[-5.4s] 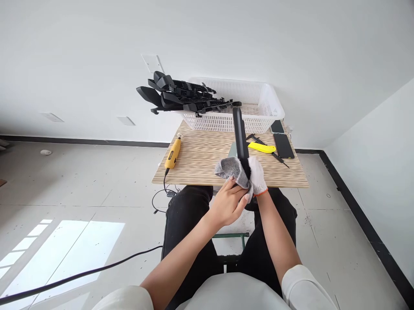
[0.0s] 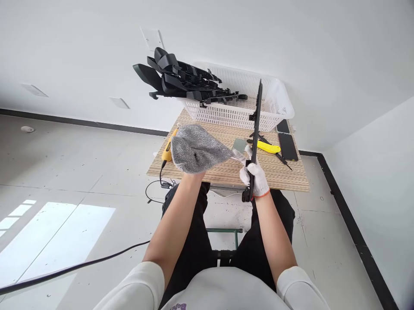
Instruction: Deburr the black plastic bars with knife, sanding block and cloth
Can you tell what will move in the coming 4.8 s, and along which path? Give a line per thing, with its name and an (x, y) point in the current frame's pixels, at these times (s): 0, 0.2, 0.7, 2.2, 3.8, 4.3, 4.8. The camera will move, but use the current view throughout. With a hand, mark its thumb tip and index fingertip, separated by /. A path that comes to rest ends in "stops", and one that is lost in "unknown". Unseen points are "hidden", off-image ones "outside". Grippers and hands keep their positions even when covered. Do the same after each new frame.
long black plastic bar: (255, 140) (228, 140) (209, 155) (202, 176) (225, 142) (205, 116) (245, 131)
gray cloth: (197, 149) (199, 144) (204, 153) (167, 154) (227, 163) (211, 134) (234, 156)
left hand: (180, 137)/(209, 138) (194, 138)/(206, 138) (195, 142)/(200, 145) (149, 140)/(163, 145) (236, 159)/(233, 161) (206, 126)/(208, 126) (243, 164)/(248, 157)
right hand: (245, 164)/(242, 149) (224, 174)/(225, 158) (215, 184)/(218, 182) (216, 195)/(223, 195) (229, 177)/(229, 176) (230, 172)/(226, 178) (234, 166)/(233, 164)

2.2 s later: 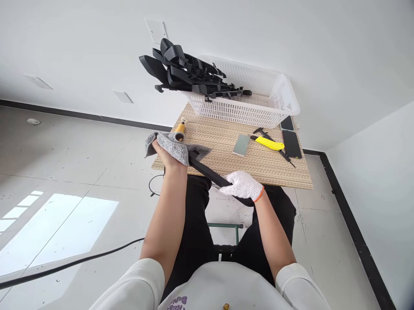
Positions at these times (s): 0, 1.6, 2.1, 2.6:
long black plastic bar: (206, 171) (230, 137) (210, 110) (250, 127)
gray cloth: (172, 148) (231, 158) (216, 129) (238, 151)
left hand: (154, 133)/(168, 138) (241, 154)/(237, 156) (212, 121)/(213, 120) (248, 160)/(252, 153)
right hand: (220, 190)/(227, 190) (233, 172)/(233, 171) (234, 168)/(229, 173) (238, 162)/(236, 160)

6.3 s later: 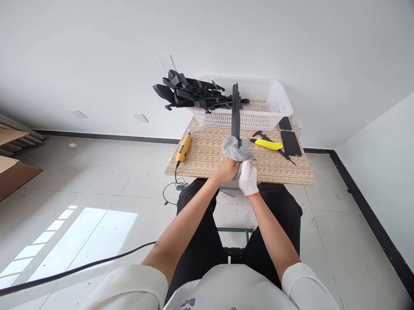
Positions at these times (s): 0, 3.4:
gray cloth: (235, 150) (223, 162)
left hand: (240, 159)/(244, 157) (237, 153)/(232, 157)
right hand: (244, 161)/(238, 168) (233, 169)/(233, 176)

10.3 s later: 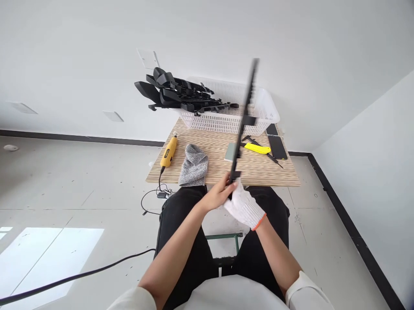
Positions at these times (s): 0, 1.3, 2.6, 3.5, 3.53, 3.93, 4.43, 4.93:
long black plastic bar: (242, 127) (221, 143) (234, 163) (232, 163) (231, 163) (232, 163) (231, 163) (226, 156)
black caliper: (262, 149) (260, 147) (239, 152) (237, 152) (237, 152) (237, 152) (235, 152) (249, 169)
left hand: (237, 183)/(239, 175) (216, 172)/(227, 168) (231, 179)/(242, 188) (230, 179)/(240, 198) (230, 179)/(240, 197) (231, 180)/(240, 197) (230, 178)/(243, 193) (224, 173)/(239, 180)

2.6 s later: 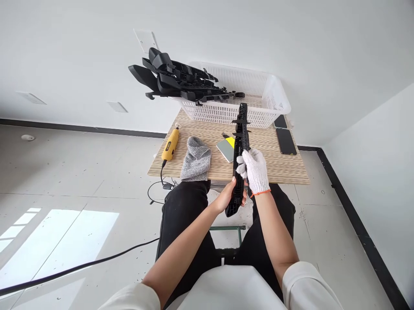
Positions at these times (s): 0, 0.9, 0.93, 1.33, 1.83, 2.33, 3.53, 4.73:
long black plastic bar: (239, 159) (236, 159) (236, 159) (236, 158) (235, 159) (230, 151) (231, 148) (231, 147)
black caliper: (245, 148) (243, 148) (243, 147) (243, 147) (240, 147) (256, 168) (235, 182) (234, 182)
left hand: (235, 176)/(247, 185) (234, 176)/(245, 196) (234, 176)/(244, 195) (236, 177)/(244, 195) (235, 175)/(248, 191) (228, 170)/(244, 177) stops
right hand: (242, 149)/(245, 152) (241, 151)/(245, 148) (241, 151)/(246, 149) (240, 152)/(246, 146) (239, 153)/(242, 148) (250, 183)/(256, 174) (236, 192)/(241, 183) (234, 192)/(238, 186)

